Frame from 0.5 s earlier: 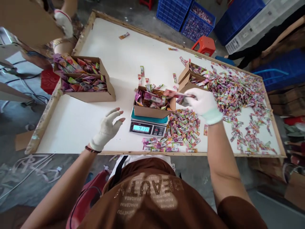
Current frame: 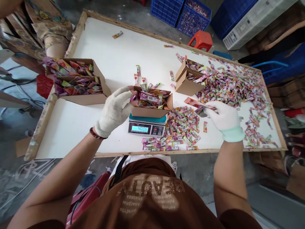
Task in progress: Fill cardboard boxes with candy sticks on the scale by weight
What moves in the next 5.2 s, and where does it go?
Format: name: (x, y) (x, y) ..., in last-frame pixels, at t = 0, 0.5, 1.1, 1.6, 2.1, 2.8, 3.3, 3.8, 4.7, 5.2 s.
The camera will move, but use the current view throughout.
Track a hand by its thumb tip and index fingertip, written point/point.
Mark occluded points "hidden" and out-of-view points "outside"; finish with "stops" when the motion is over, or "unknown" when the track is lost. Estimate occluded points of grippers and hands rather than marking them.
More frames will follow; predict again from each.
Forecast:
cardboard box of candy sticks: (151, 103) (151, 100) (87, 112) (83, 94) (86, 91) stops
cardboard box of candy sticks: (190, 84) (190, 84) (192, 74) (184, 81) (153, 100) (150, 107) (150, 107) (150, 107) (145, 102) (118, 91)
cardboard box of candy sticks: (190, 67) (190, 67) (190, 67) (190, 67) (190, 67) (190, 67) (190, 67) (190, 67) (190, 67) (178, 78)
small bunch of candy sticks: (198, 105) (191, 108) hidden hidden hidden hidden hidden hidden hidden hidden
small bunch of candy sticks: hidden hidden hidden hidden hidden (157, 105) (181, 105) (197, 110) hidden hidden
left hand: (136, 101)/(138, 95) (151, 109)/(155, 103) (97, 124)/(104, 123) (87, 96)/(88, 97) (112, 123)/(109, 116) (121, 157)/(121, 153) (122, 157)/(123, 154) (111, 124)/(110, 119) (137, 115)/(140, 116) unknown
right hand: (205, 109)/(200, 106) (198, 107)/(197, 104) (186, 77)/(189, 80) (183, 92)/(183, 95) (159, 109)/(156, 106) (155, 106)/(157, 102) (191, 109)/(189, 112) (203, 113)/(200, 113) (192, 89)/(194, 86) unknown

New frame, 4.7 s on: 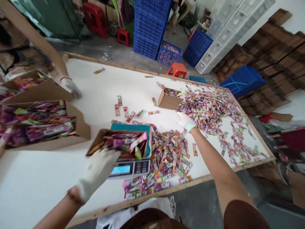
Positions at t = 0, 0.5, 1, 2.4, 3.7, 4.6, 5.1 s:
cardboard box of candy sticks: (120, 145) (86, 137) (49, 128) (33, 149) stops
cardboard box of candy sticks: (171, 99) (160, 111) (145, 127) (133, 143) (125, 160) stops
small bunch of candy sticks: hidden hidden hidden hidden (120, 149) (117, 147) (182, 159)
wrapped candy stick: hidden hidden hidden hidden hidden (100, 199) (149, 203)

